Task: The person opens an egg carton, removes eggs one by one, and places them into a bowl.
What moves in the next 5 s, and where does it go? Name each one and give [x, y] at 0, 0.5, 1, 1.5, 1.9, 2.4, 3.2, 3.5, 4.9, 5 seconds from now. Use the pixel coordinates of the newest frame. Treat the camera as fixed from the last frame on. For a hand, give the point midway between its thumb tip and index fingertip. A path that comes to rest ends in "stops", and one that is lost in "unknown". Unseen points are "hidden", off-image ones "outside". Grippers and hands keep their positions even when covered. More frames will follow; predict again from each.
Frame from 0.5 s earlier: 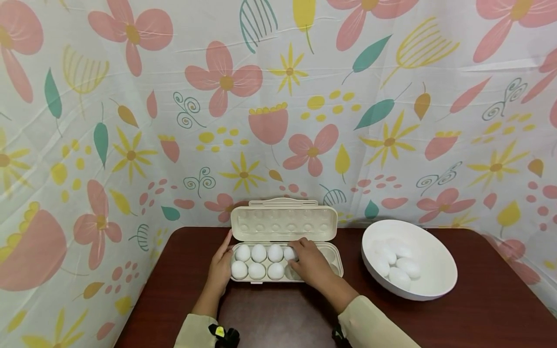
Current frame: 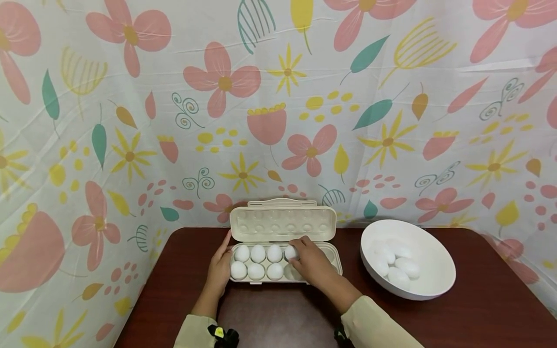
white egg: [291, 252] [293, 252] [308, 252] [324, 251] [350, 252] [376, 257] [407, 262] [414, 268] [416, 276] [416, 276]
right hand: [298, 252] [301, 252] [315, 253] [332, 251] [356, 251] [383, 256] [415, 262] [422, 269] [424, 275] [424, 276]

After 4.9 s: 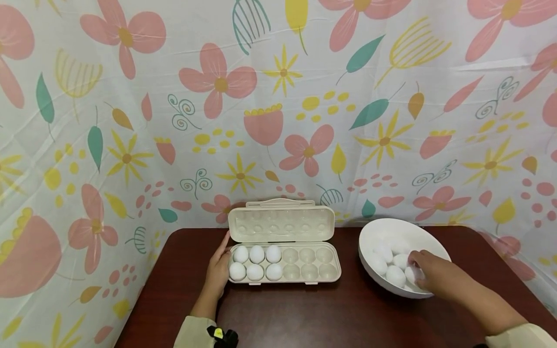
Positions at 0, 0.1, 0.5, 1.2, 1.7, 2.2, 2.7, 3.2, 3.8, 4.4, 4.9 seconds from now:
right hand: [422, 274] [422, 274] [422, 276] [394, 252] [377, 248] [360, 248] [339, 255] [317, 261] [297, 267] [285, 267] [281, 269]

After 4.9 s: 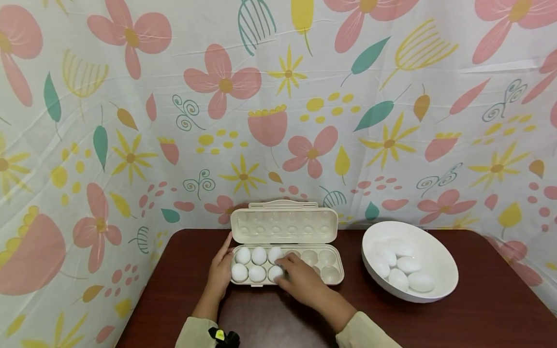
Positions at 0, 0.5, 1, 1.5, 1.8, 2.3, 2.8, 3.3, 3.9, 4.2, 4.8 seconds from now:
white egg: [276, 274] [275, 273] [276, 274] [275, 273] [277, 272] [283, 268] [292, 263] [313, 253] [342, 246] [361, 244] [392, 242]
right hand: [283, 271] [282, 271] [282, 272] [283, 270] [284, 269] [290, 267] [300, 262] [322, 253] [351, 246] [370, 243] [402, 243]

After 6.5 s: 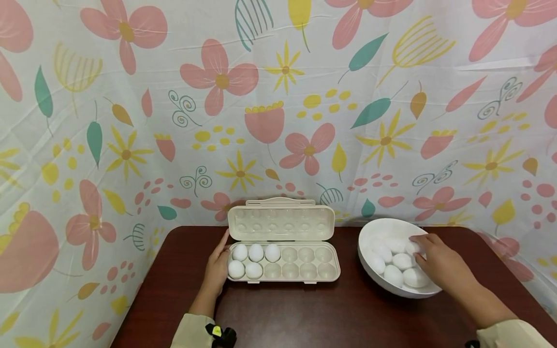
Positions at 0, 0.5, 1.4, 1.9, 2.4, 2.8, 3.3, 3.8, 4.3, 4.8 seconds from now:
right hand: [422, 248] [423, 249] [421, 252] [421, 253] [423, 254] [421, 251] [407, 245] [383, 244] [357, 248] [329, 253]

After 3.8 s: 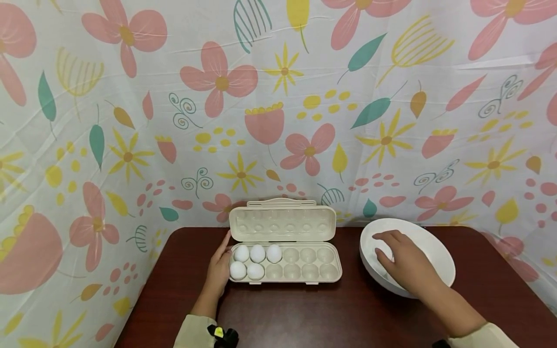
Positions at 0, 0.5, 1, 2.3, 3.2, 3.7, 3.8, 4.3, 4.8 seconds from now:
white egg: [274, 253] [274, 253] [274, 253] [274, 253] [273, 253] [274, 254] [274, 253] [278, 251] [288, 248]
right hand: [384, 244] [359, 248] [330, 254] [282, 253] [281, 254] [282, 254] [282, 253] [286, 251] [296, 248]

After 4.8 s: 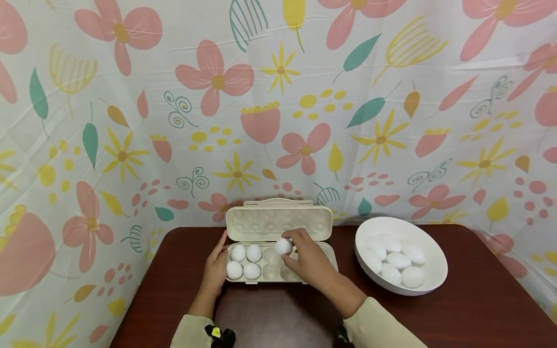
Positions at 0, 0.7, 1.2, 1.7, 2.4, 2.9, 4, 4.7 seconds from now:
white egg: [284, 246] [322, 228] [353, 223] [372, 227] [370, 237] [368, 239] [366, 244] [368, 240]
right hand: [292, 247] [331, 229] [362, 222] [380, 225] [377, 236] [375, 238] [374, 245] [372, 231]

